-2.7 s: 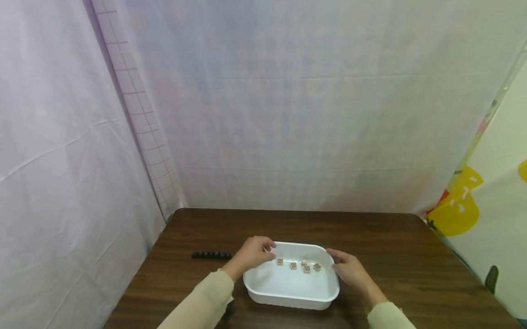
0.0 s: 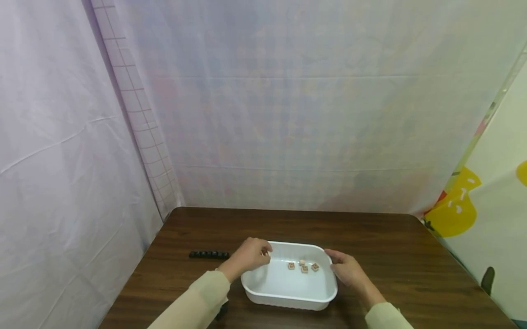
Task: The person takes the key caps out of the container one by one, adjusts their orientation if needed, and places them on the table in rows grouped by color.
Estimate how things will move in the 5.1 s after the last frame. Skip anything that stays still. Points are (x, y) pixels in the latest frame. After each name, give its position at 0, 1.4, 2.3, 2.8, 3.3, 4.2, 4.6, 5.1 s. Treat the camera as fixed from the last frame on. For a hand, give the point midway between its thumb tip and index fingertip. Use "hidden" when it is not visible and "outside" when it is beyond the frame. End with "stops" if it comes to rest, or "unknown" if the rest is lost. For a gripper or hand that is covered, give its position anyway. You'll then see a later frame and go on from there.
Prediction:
beige keycap: (267, 253) (220, 256) (212, 271) stops
left hand: (277, 252) (230, 255) (220, 271) (221, 270) (226, 259) (278, 248) (294, 257) (299, 262)

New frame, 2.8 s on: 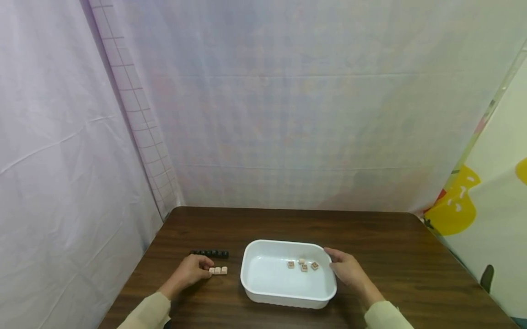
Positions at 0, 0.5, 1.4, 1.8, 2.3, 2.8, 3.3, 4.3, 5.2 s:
beige keycap: (291, 265) (291, 265) (291, 265) (291, 265) (290, 265) (290, 266) (289, 265) (277, 254) (253, 244)
left hand: (221, 269) (225, 258) (278, 247) (294, 256) (299, 260) (298, 266) (295, 265) (286, 254) (263, 242)

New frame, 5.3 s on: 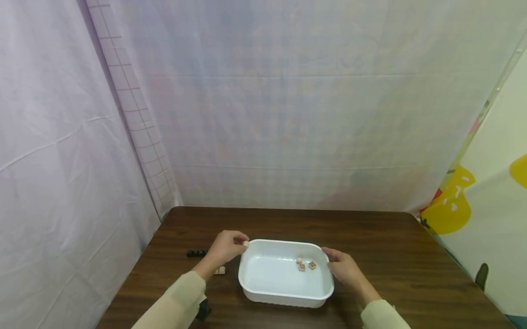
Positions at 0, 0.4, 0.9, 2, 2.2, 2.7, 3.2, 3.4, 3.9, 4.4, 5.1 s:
beige keycap: (245, 243) (222, 249) (202, 261) (203, 269) stops
left hand: (256, 241) (232, 247) (213, 260) (213, 268) (213, 267) (217, 258) (246, 245) (260, 242) (292, 251) (310, 260) (308, 266)

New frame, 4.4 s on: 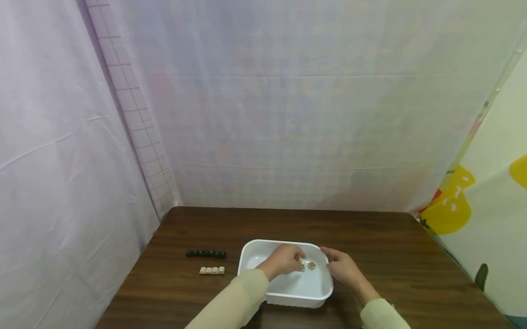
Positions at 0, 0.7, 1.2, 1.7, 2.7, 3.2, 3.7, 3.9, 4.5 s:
beige keycap: (301, 268) (299, 269) (299, 267) (294, 262) (271, 247) (244, 240) (214, 250) (202, 257) (196, 267)
left hand: (309, 260) (307, 267) (307, 269) (303, 263) (279, 247) (254, 239) (224, 248) (213, 256) (206, 266)

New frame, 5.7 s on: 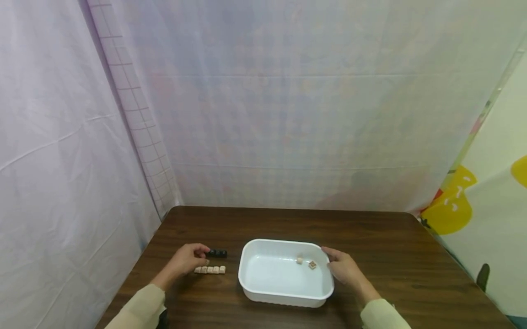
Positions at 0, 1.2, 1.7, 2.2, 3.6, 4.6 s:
left hand: (218, 255) (273, 244) (294, 250) (305, 254) (310, 266) (300, 264)

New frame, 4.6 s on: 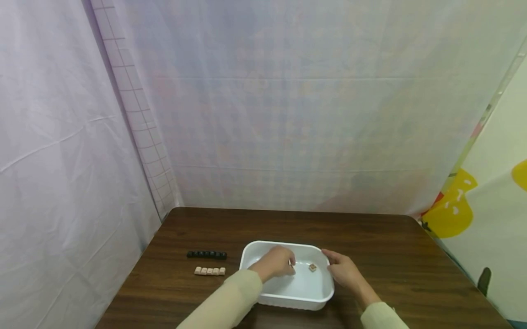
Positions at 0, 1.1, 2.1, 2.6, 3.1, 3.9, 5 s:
beige keycap: (291, 263) (270, 246) (227, 246) (197, 253) (191, 265) (192, 269) (192, 271)
left hand: (300, 266) (279, 245) (237, 245) (208, 253) (201, 264) (202, 268) (230, 250)

